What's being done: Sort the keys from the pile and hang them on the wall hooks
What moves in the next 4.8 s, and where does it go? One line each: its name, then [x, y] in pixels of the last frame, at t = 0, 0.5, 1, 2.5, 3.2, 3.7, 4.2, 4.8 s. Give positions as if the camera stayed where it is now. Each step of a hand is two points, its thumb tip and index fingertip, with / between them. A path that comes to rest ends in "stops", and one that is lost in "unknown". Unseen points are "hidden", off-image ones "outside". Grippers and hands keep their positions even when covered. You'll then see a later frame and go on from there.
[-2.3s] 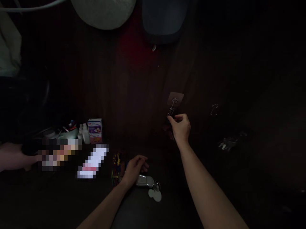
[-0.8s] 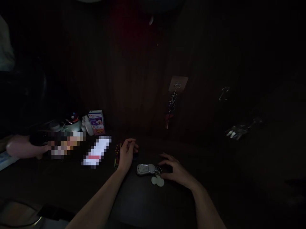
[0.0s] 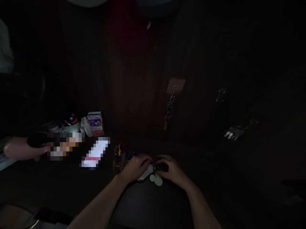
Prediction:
silver car key fob with mouse charm: [150, 173] [149, 173] [145, 169] [157, 167] [157, 170] [184, 157] [299, 184] outside
left hand: [150, 162]/[155, 162] [151, 162]/[155, 162] [148, 154]/[148, 157] [151, 155]/[149, 152] [151, 155]/[151, 154] [156, 165]/[158, 161] [158, 172]/[161, 166] [159, 172]/[162, 168]
right hand: [158, 172]/[156, 164] [156, 168]/[153, 161] [155, 159]/[153, 156] [156, 153]/[155, 151] [156, 156]/[154, 154] [195, 152]/[191, 152] outside outside

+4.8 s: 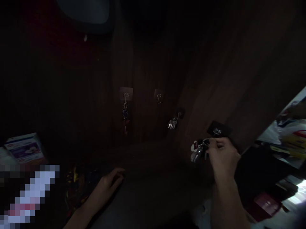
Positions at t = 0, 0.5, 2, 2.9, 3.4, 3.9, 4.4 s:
silver car key fob with mouse charm: [199, 150] [198, 153] [194, 156] stops
key with blue head and blue tag: hidden hidden [95, 174] [113, 187] [115, 186] [117, 180] [119, 175]
red cord keychain with yellow beads: [75, 175] [75, 175] hidden hidden hidden [95, 173] hidden
yellow keychain with brown strap: [73, 196] [73, 196] [73, 196] [73, 196] [78, 197] [82, 198] hidden
left hand: [122, 178]/[126, 173] [122, 178]/[126, 177] [91, 167]/[93, 164] [79, 167]/[80, 162] [94, 168]/[100, 162] [90, 166]/[93, 165] [101, 169]/[104, 168]
right hand: [211, 139]/[210, 142] [203, 143]/[203, 145] [125, 162]/[124, 164] [124, 163]/[123, 166] [119, 178]/[118, 180] [123, 169]/[122, 172] [124, 164]/[124, 167]

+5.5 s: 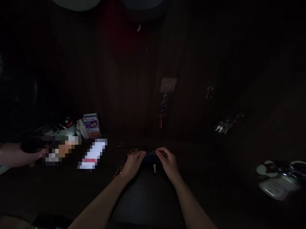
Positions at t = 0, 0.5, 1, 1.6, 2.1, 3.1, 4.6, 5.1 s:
key with blue head and blue tag: [151, 160] [151, 158] [147, 154] [152, 160] [158, 158] [169, 111] [167, 106] [167, 106]
left hand: [145, 152]/[146, 161] [151, 164]/[151, 151] [143, 151]/[148, 148] [148, 154]/[153, 155] [150, 157]/[152, 156] [143, 151]/[146, 150] [142, 152]/[147, 150] [127, 142]/[130, 140]
right hand: [156, 151]/[155, 153] [156, 150]/[156, 152] [155, 152]/[151, 149] [156, 151]/[154, 153] [160, 148]/[159, 151] [172, 100]/[171, 102] [164, 131]/[164, 126] [156, 150]/[153, 147]

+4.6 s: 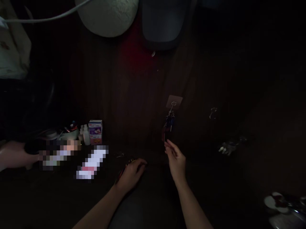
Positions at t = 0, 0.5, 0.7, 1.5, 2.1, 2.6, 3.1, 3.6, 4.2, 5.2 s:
red cord keychain with yellow beads: [132, 165] [132, 165] [132, 165] [136, 159] [146, 162] [157, 161] [160, 163] [161, 163] [161, 162] [163, 160]
yellow keychain with brown strap: [127, 181] [127, 181] [127, 181] [133, 182] [136, 184] [135, 183] [136, 185] [135, 185] stops
left hand: [143, 166]/[148, 164] [129, 153]/[132, 151] [126, 154]/[127, 153] [135, 155]/[134, 153] [142, 163]/[142, 154] [142, 162]/[143, 165] [139, 160]/[146, 159] [144, 168]/[146, 159] [144, 164]/[145, 156] [141, 160]/[144, 158]
right hand: [167, 147]/[167, 141] [158, 165]/[155, 162] [158, 166]/[154, 163] [155, 167]/[151, 165] [144, 169]/[145, 163] [161, 161]/[159, 155] [164, 159]/[163, 157] [164, 159]/[163, 157] [164, 159]/[164, 157] [168, 159]/[168, 156]

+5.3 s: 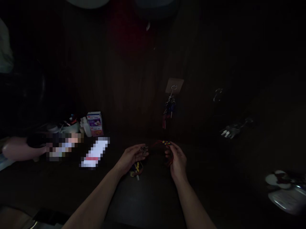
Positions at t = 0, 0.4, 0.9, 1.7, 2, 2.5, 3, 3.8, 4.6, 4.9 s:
red cord keychain with yellow beads: [166, 146] [176, 135] [218, 101] [214, 111] [213, 111] stops
left hand: [141, 147]/[145, 145] [148, 153]/[146, 147] [152, 154]/[150, 153] [149, 153]/[149, 153] [148, 153]/[149, 152] [142, 148]/[142, 146] [134, 147]/[136, 144] [139, 154]/[143, 153] [142, 149]/[142, 145] [144, 149]/[142, 146]
right hand: [171, 145]/[170, 143] [182, 135]/[178, 132] [222, 102]/[221, 99] [217, 111]/[216, 109] [203, 125]/[206, 122] [185, 141]/[186, 138] [157, 153]/[154, 150] [151, 156]/[148, 155] [155, 153]/[153, 150] [152, 156]/[150, 151]

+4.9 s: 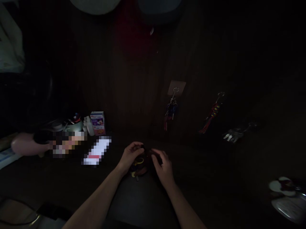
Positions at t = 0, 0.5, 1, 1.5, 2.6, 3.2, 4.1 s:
yellow keychain with brown strap: [139, 166] [142, 173] stops
small dark key on ring: [146, 152] [151, 155] [154, 155] [154, 155] [178, 152] [218, 118] [215, 113]
left hand: [145, 149]/[143, 146] [146, 150]/[151, 149] [150, 155]/[154, 155] [151, 161]/[154, 154] [143, 152]/[146, 150] stops
right hand: [153, 156]/[151, 151] [154, 153]/[153, 155] [160, 150]/[162, 154] [160, 151]/[161, 152] [181, 144]/[185, 149] [221, 111]/[225, 112] [215, 106]/[217, 110]

